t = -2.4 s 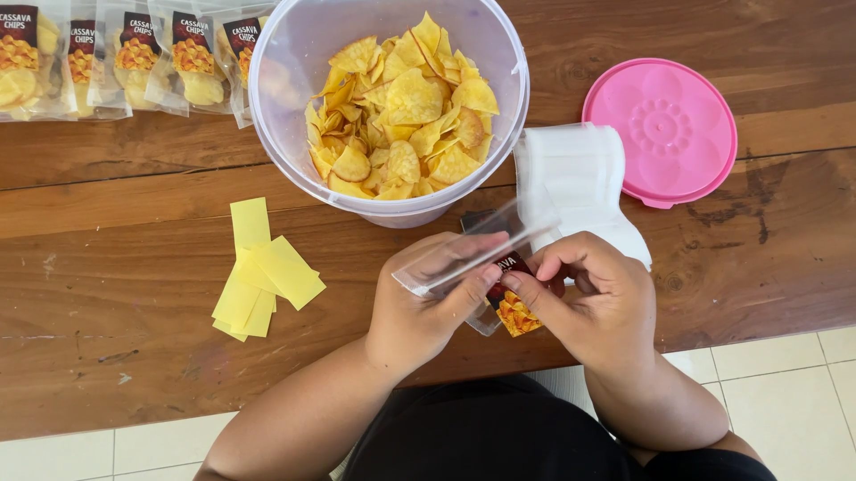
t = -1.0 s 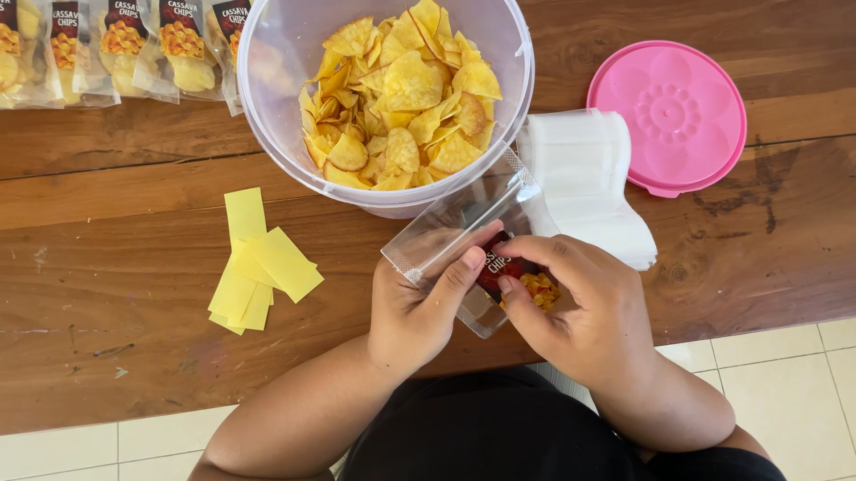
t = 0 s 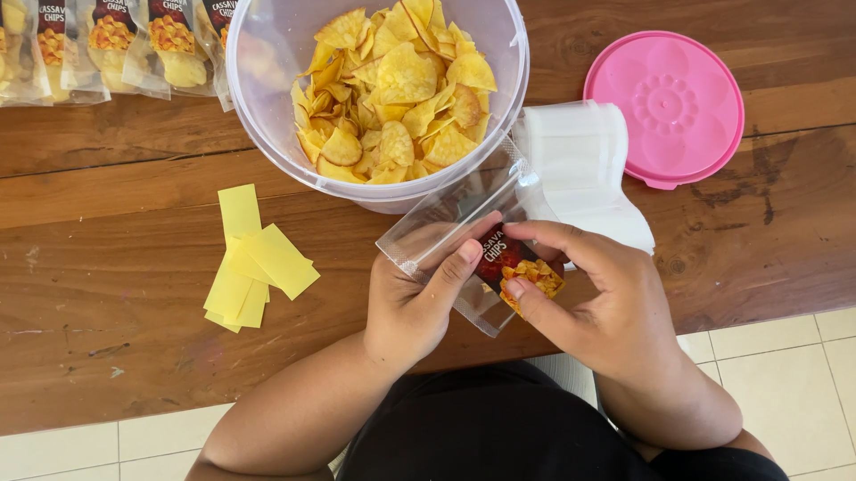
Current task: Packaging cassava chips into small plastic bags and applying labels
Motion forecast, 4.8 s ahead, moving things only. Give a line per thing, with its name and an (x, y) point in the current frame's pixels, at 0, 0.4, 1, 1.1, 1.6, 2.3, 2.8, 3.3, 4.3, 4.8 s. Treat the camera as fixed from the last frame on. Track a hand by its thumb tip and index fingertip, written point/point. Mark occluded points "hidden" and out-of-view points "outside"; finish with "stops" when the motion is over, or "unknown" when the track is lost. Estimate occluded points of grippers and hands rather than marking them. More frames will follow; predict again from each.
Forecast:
clear plastic zip pouch: (471, 246) (470, 244) (473, 243) (476, 246) (489, 252) (459, 239) (458, 235) (504, 250) (387, 331) (363, 301)
cassava chips label sticker: (515, 266) (514, 270) (509, 264) (513, 267) (512, 267) (494, 234) (487, 241) (523, 267) (396, 318) (369, 287)
left hand: (476, 250)/(493, 219) (490, 249)/(490, 225) (450, 251)/(498, 207) (451, 252)/(501, 212) (446, 259)/(489, 207) (444, 276)/(450, 200) (423, 281)/(458, 199) (464, 275)/(508, 211) (305, 388)/(317, 351) (251, 338)/(292, 316)
right hand: (509, 283)/(510, 235) (506, 285)/(504, 244) (502, 276)/(506, 245) (503, 277)/(508, 243) (486, 341)/(516, 231) (485, 417)/(465, 256) (502, 360)/(520, 214) (565, 303)/(559, 275) (425, 307)/(440, 306) (414, 282)/(408, 254)

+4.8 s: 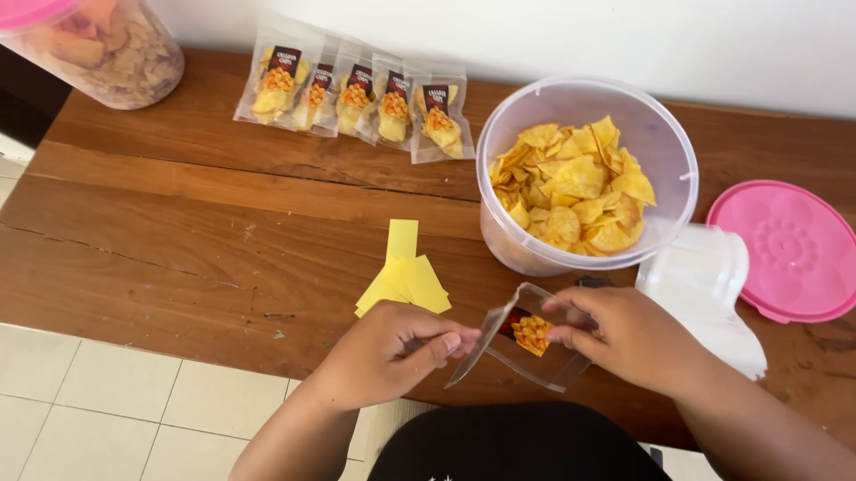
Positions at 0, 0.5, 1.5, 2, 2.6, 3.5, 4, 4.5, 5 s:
clear plastic zip pouch: (519, 339) (505, 321) (528, 324) (547, 338) (516, 361) (488, 398) (529, 357) (541, 344) (538, 357)
cassava chips label sticker: (527, 330) (518, 314) (544, 328) (556, 335) hidden hidden (533, 372) (532, 363) hidden
left hand: (459, 340)/(479, 334) (471, 338)/(471, 329) (536, 355)/(490, 354) (498, 372)/(467, 387) (542, 397)/(514, 299) (524, 407)/(549, 352) (510, 393)/(495, 398) (533, 373)/(554, 350) (530, 461)/(541, 321)
right hand: (550, 337)/(545, 313) (544, 320)/(560, 294) (506, 355)/(512, 370) (509, 378)/(533, 387) (531, 359)/(552, 377) (539, 388)/(556, 406) (557, 359)/(511, 360) (571, 363)/(529, 356) (581, 378)/(551, 379)

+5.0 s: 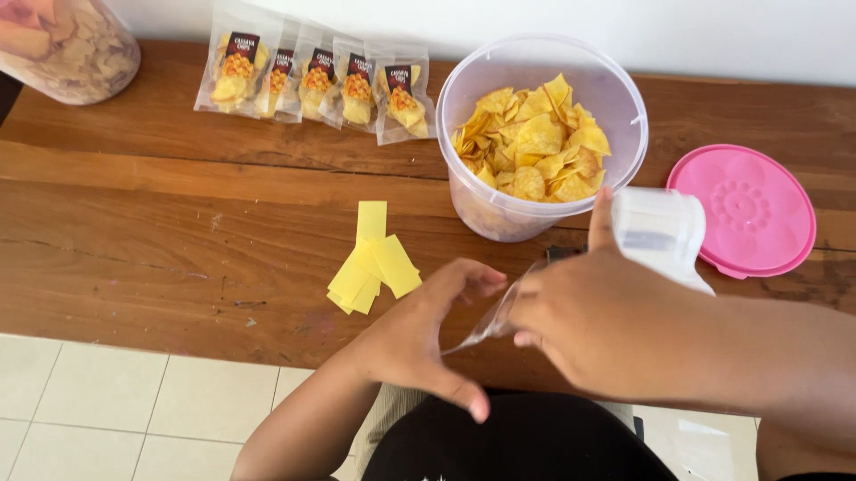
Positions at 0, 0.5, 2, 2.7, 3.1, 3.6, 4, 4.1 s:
clear plastic zip pouch: (495, 318) (516, 299) (487, 264) (481, 269) (482, 265) stops
left hand: (482, 412)/(497, 283) (545, 362)/(559, 302) (494, 315)/(522, 248) (491, 321)/(517, 265) (494, 315)/(515, 250) stops
right hand: (535, 334)/(509, 339) (563, 410)/(552, 361) (518, 132)/(508, 131) (489, 231)/(486, 240) (521, 156)/(491, 148) (531, 162)/(515, 159) (535, 145)/(526, 135) (537, 139)/(531, 127)

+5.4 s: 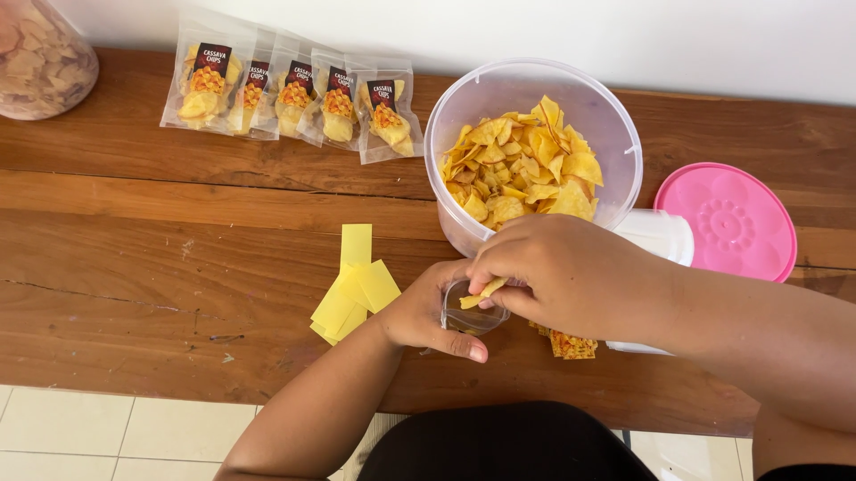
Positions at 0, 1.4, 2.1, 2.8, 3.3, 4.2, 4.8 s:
clear plastic zip pouch: (473, 309) (480, 313) (480, 310) (480, 296) (487, 292) (481, 290) (477, 293)
left hand: (485, 355)/(503, 301) (481, 371)/(524, 296) (483, 366)/(519, 291) (475, 350)/(521, 276) (478, 335)/(526, 274) (470, 336)/(516, 270) (466, 336)/(515, 265)
right hand: (487, 295)/(474, 294) (491, 170)/(460, 139) (489, 194)/(477, 188) (479, 159)/(485, 161) (466, 160)/(484, 182) (512, 205)/(532, 219) (524, 189)/(547, 193)

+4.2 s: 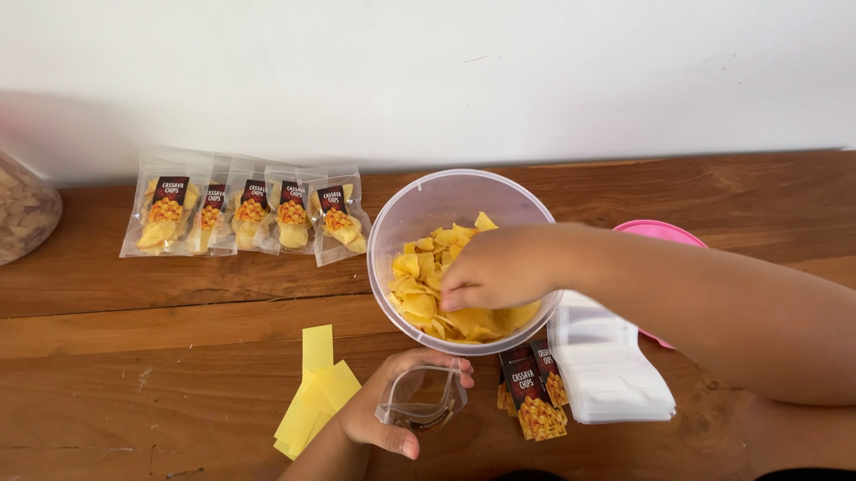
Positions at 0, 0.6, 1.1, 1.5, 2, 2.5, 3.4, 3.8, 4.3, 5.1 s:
clear plastic zip pouch: (423, 397) (420, 400) (425, 409) (425, 407) (425, 405) (424, 403) (445, 409) stops
yellow cassava chip: hidden (456, 265) (433, 389) hidden hidden hidden hidden hidden hidden hidden
large yellow cassava chip: hidden hidden hidden hidden hidden (479, 247) (479, 333) (433, 403) (447, 390) hidden
left hand: (412, 451)/(457, 368) (409, 451)/(456, 363) (430, 457)/(451, 392) (424, 469)/(466, 373) (420, 464)/(466, 371) (420, 458)/(465, 369) (436, 442)/(494, 373) (437, 454)/(490, 395) (439, 462)/(487, 392) (450, 464)/(488, 385)
right hand: (444, 305)/(469, 312) (464, 277)/(487, 278) (458, 370)/(447, 373) (457, 258)/(452, 257) (473, 265)/(459, 243) (451, 265)/(431, 243) (495, 311)/(476, 313) (461, 384)/(439, 398) (469, 385)/(454, 382) (407, 276)/(456, 285)

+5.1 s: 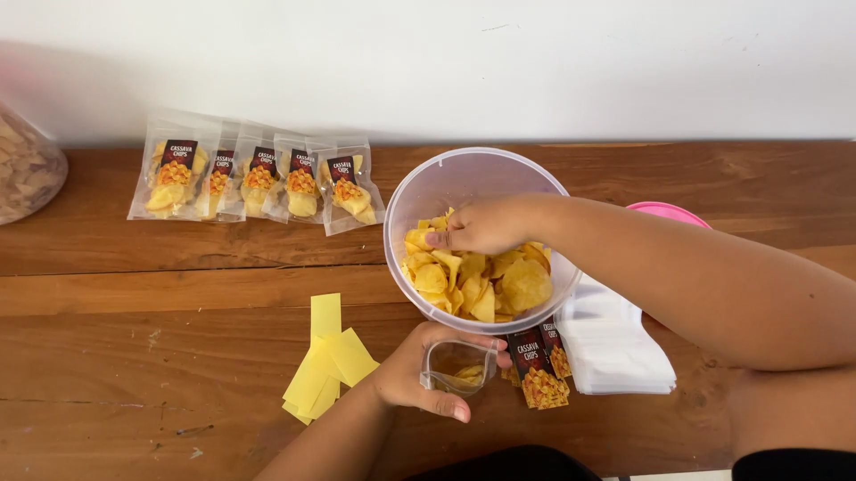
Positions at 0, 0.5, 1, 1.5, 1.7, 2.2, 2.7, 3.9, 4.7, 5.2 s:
yellow cassava chip: hidden hidden hidden hidden hidden hidden hidden hidden (478, 249) (507, 216)
left hand: (464, 419)/(501, 347) (468, 427)/(506, 351) (461, 428)/(502, 351) (457, 428)/(500, 350) (457, 431)/(503, 350) (455, 433)/(502, 352) (439, 420)/(492, 353) (450, 419)/(482, 356) (436, 432)/(492, 354) (434, 429)/(489, 354)
right hand: (423, 239)/(469, 251) (444, 266)/(465, 226) (466, 257)/(442, 233) (487, 258)/(458, 250) (489, 244)/(467, 248) (495, 262)/(471, 239) (490, 306)/(462, 285) (483, 255)/(483, 234) (483, 266)/(480, 251) (493, 240)/(484, 232)

